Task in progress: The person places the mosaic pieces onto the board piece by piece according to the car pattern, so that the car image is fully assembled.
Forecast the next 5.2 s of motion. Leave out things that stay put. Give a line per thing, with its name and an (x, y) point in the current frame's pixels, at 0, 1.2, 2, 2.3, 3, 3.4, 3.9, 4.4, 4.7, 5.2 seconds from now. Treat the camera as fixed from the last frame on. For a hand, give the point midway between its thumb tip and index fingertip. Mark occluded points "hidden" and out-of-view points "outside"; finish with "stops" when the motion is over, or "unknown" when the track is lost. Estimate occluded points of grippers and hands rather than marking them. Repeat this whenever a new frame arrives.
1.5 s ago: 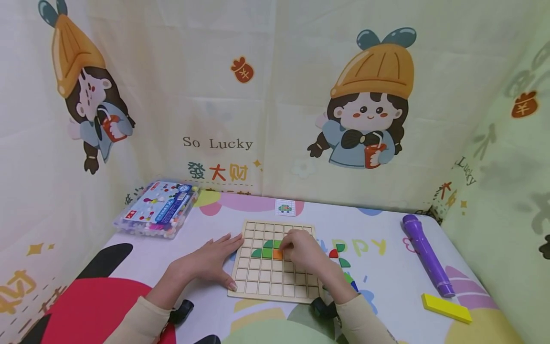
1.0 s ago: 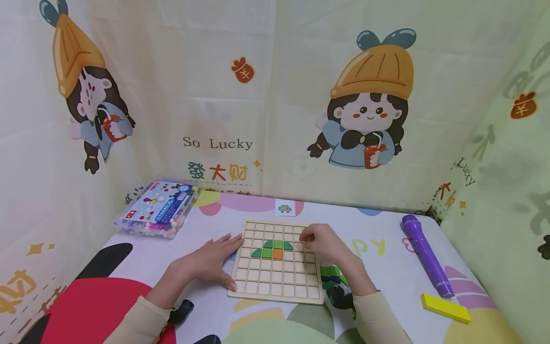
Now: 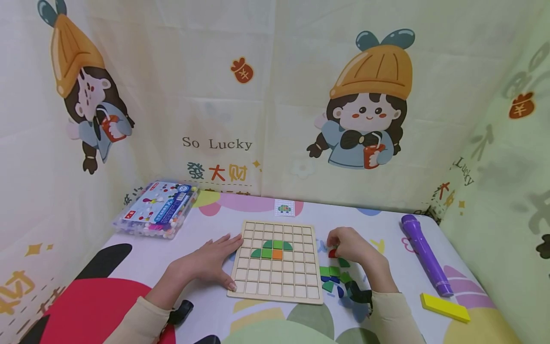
red quarter-circle mosaic piece: (333, 253) (321, 246) (292, 251) (289, 254) stops
right hand: (332, 254) (323, 248) (292, 252) (288, 254) (287, 255) (294, 250) (311, 242) (328, 238) (337, 242) (340, 251)

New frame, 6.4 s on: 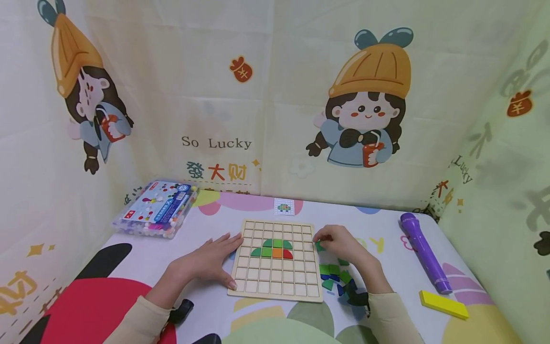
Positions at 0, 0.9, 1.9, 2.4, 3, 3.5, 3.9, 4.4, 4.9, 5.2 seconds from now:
dark green quarter-circle mosaic piece: (320, 247) (299, 254) stops
right hand: (318, 245) (298, 251) (303, 251) (318, 250) (330, 255) (333, 266) (336, 267) (341, 263) (342, 262) (341, 255)

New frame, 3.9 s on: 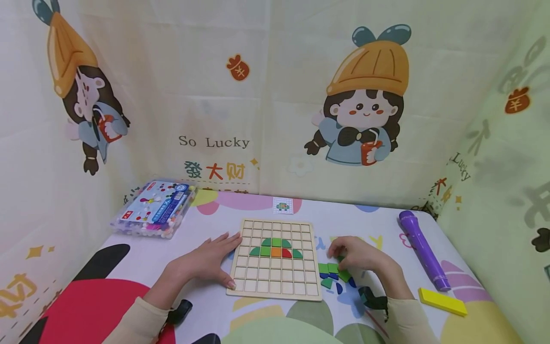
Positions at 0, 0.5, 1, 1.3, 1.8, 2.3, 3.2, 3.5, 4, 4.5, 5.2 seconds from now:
dark green quarter-circle mosaic piece: (341, 258) (343, 257) (342, 256) (338, 251) (318, 250) (298, 252) (257, 258) stops
right hand: (335, 266) (340, 262) (341, 260) (340, 254) (321, 251) (302, 252) (260, 260) (253, 260) (252, 263) (265, 263) (308, 261)

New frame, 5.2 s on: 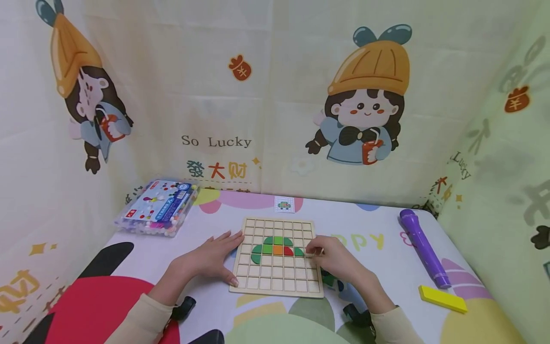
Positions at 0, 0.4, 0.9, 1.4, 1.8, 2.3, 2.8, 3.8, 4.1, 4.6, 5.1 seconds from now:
light green square mosaic piece: (334, 266) (334, 266) (334, 266) (333, 265) (327, 259) (302, 257) (274, 257) (266, 259) stops
right hand: (310, 258) (329, 263) (334, 268) (334, 267) (329, 260) (302, 258) (275, 258) (270, 262) (282, 259) (304, 259) (322, 267)

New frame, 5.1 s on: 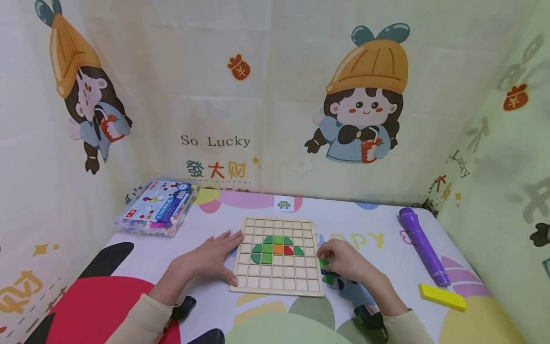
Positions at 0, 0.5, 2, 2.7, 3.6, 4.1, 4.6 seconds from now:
light green square mosaic piece: (324, 264) (323, 263) (276, 258) stops
right hand: (322, 266) (324, 268) (279, 258) (288, 262) (329, 263) (345, 275) (343, 271)

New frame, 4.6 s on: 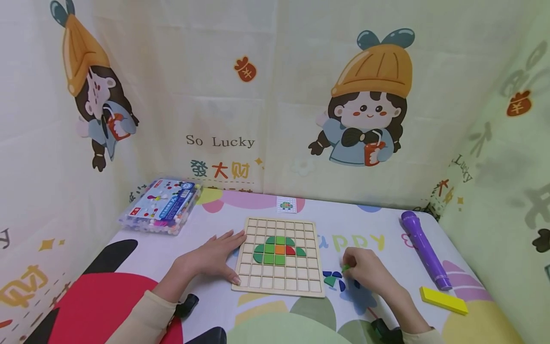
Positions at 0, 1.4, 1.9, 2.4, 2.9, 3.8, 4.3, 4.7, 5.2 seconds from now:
light green square mosaic piece: (345, 268) (290, 259) stops
dark green quarter-circle mosaic piece: (330, 281) hidden hidden hidden (329, 280) (331, 281) (332, 281) (323, 273) (302, 260)
right hand: (345, 272) (292, 259) (292, 264) (308, 266) (326, 280) (331, 286) (331, 289) (326, 278) (303, 264)

